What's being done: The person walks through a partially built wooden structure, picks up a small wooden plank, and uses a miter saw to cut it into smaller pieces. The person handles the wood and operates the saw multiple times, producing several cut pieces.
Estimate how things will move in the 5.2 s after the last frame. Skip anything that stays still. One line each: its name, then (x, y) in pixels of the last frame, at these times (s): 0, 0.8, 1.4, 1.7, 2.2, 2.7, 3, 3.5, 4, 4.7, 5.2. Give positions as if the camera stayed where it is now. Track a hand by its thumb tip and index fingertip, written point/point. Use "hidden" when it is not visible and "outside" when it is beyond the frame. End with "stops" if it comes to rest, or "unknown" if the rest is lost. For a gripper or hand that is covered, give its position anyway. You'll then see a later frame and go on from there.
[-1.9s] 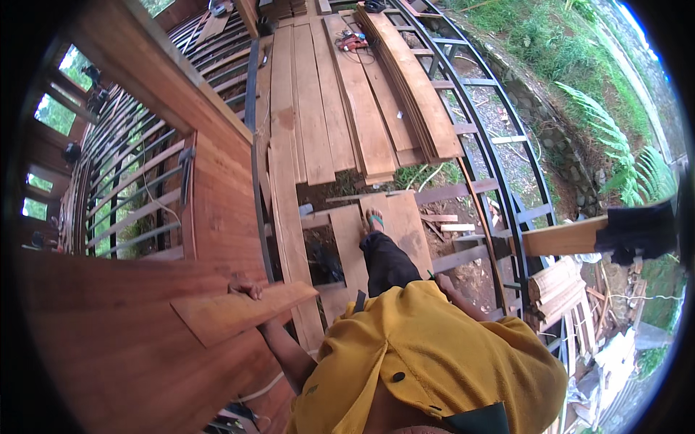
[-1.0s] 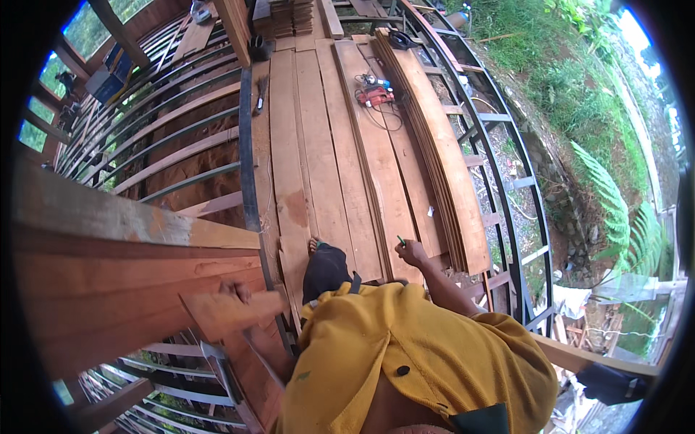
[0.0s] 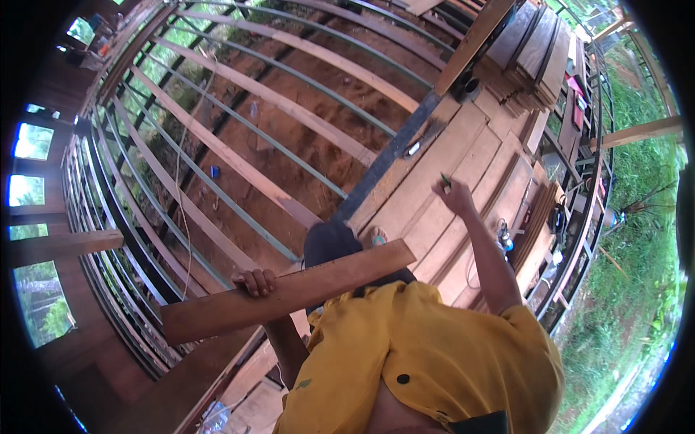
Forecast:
short reddish wooden plank: (291, 293) (228, 172) (227, 56) (235, 51) (236, 5) outside outside outside outside outside outside
green marker pen: (445, 181) (364, 91) (302, 40) (306, 20) outside outside hidden hidden hidden outside hidden
left hand: (235, 294)/(241, 278) (191, 175)/(202, 159) (149, 80)/(153, 82) (170, 84)/(169, 88) (197, 8)/(189, 18) outside (225, 10)/(219, 18) outside/(187, 2) outside (176, 0)/(176, 6) (177, 1)/(178, 3)
right hand: (432, 188)/(441, 186) (317, 139)/(326, 135) (293, 45)/(311, 47) (298, 27)/(311, 23) outside outside outside outside outside outside outside

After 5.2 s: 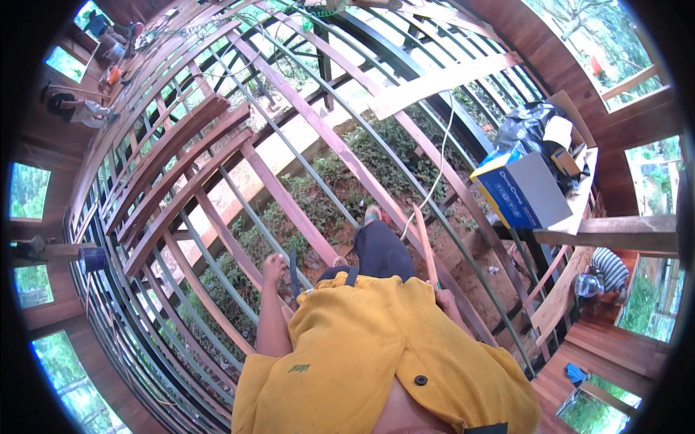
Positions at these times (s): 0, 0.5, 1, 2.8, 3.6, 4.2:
short reddish wooden plank: (428, 252) (404, 144) (357, 33) (207, 14) (194, 23) (128, 33)
left hand: (278, 255)/(280, 254) (273, 195)/(274, 195) (292, 171)/(291, 170) (162, 96)/(164, 95) (145, 71)/(149, 70) (119, 35)/(122, 38)
right hand: (425, 281)/(437, 294) (423, 164)/(441, 171) (381, 44)/(402, 44) (211, 16)/(224, 18) (196, 21)/(211, 18) (158, 17)/(159, 12)

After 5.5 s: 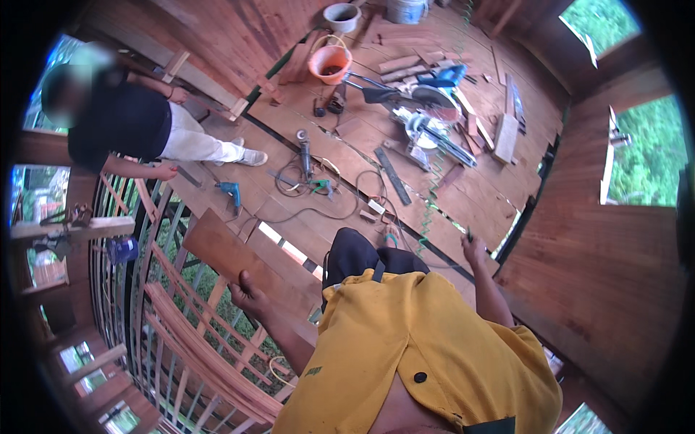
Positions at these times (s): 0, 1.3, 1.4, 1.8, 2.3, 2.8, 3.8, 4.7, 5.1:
short reddish wooden plank: (252, 273) (249, 118) (233, 132) (192, 127) (175, 88) (188, 90) (215, 49) stops
green marker pen: (469, 234) (407, 173) (395, 162) (381, 73) (368, 45) (335, 36) hidden (253, 13) (251, 15)
left hand: (241, 270)/(238, 266) (214, 141)/(223, 141) (208, 146)/(214, 151) (191, 128)/(190, 144) (174, 88)/(172, 100) (183, 91)/(186, 96) (200, 70)/(205, 65) (182, 88)/(186, 82) (182, 88)/(186, 85)
right hand: (461, 237)/(464, 241) (396, 172)/(400, 177) (388, 160)/(392, 166) (373, 76)/(378, 79) (360, 48)/(365, 54) (330, 40)/(334, 41) (245, 14)/(248, 21) stops

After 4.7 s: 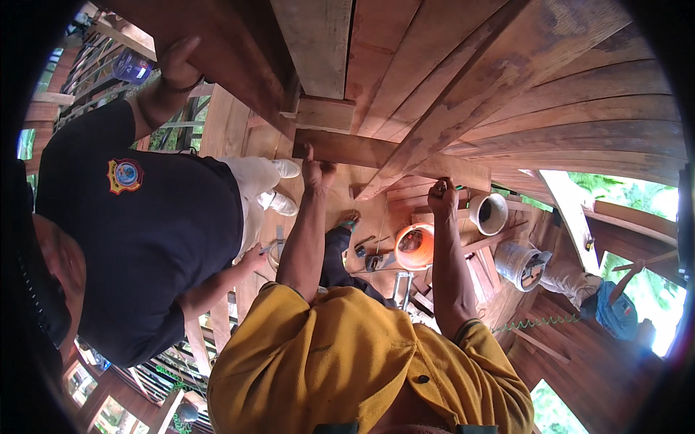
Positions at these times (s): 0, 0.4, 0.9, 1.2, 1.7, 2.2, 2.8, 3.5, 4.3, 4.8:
green marker pen: (458, 189) (454, 192) (444, 145) (459, 160) (480, 182) (463, 219) (472, 204) (476, 204) (366, 139) (364, 138)
left hand: (305, 144)/(318, 136) (305, 140)/(317, 133) (304, 139)/(318, 131) (302, 141)/(314, 132) (304, 147)/(316, 137) (296, 145)/(305, 136) (289, 143)/(295, 136) (311, 142)/(311, 135) stops
right hand: (451, 176)/(447, 177) (451, 181)/(447, 182) (416, 142)/(432, 131) (446, 164)/(448, 156) (459, 176)/(462, 171) (456, 210)/(450, 208) (469, 190)/(460, 190) (473, 197)/(462, 195) (357, 141)/(357, 140) (354, 137)/(354, 141)

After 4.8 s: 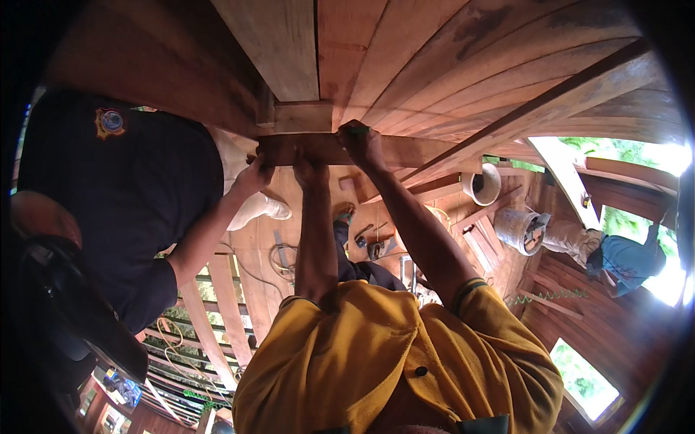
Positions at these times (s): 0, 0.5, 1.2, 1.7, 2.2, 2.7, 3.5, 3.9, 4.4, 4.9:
short reddish wooden plank: (374, 150) (374, 149) (373, 149) (372, 149) (374, 149) (344, 163) (460, 390) (459, 420) (445, 420) outside
green marker pen: (350, 129) (354, 130) (352, 129) (350, 129) (352, 131) (404, 254) (376, 390) (300, 387) (339, 418) outside
left hand: (295, 145)/(299, 134) (296, 145)/(299, 133) (295, 144)/(299, 133) (295, 144)/(298, 133) (296, 143)/(297, 132) (299, 155)/(293, 145) (471, 394)/(493, 379) (464, 428)/(472, 414) (451, 423)/(457, 419) outside
right hand: (340, 130)/(339, 133) (340, 130)/(340, 131) (338, 129)/(338, 130) (337, 130)/(337, 129) (344, 137)/(343, 136) (385, 251)/(387, 246) (378, 389)/(375, 387) (308, 388)/(301, 380) (345, 418)/(340, 413) outside

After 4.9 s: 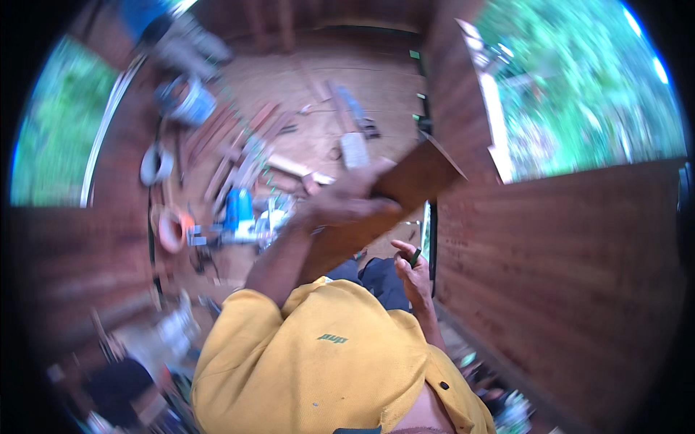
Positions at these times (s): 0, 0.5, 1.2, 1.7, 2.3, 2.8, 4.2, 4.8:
short reddish wooden plank: (375, 214) (339, 250) (293, 300) (306, 313) (295, 282) (286, 248) (281, 249) (279, 245)
green marker pen: (415, 258) (362, 246) (333, 257) (414, 273) (351, 226) (322, 205) (294, 208) (340, 206)
green coiled air hose: (294, 243) (294, 243) (294, 243) (294, 243) (286, 221) (340, 213) (311, 217) (344, 215)
left hand: (393, 209)/(397, 175) (331, 245)/(302, 235) (317, 328)/(285, 331) (326, 342)/(298, 342) (305, 311)/(286, 308) (298, 270)/(278, 268) (288, 247)/(278, 249) (285, 246)/(275, 248)
right hand: (399, 258)/(394, 250) (341, 244)/(342, 249) (337, 267)/(342, 264) (414, 268)/(417, 270) (299, 238)/(295, 239) (324, 210)/(328, 209) (296, 210)/(293, 207) (342, 204)/(337, 203)

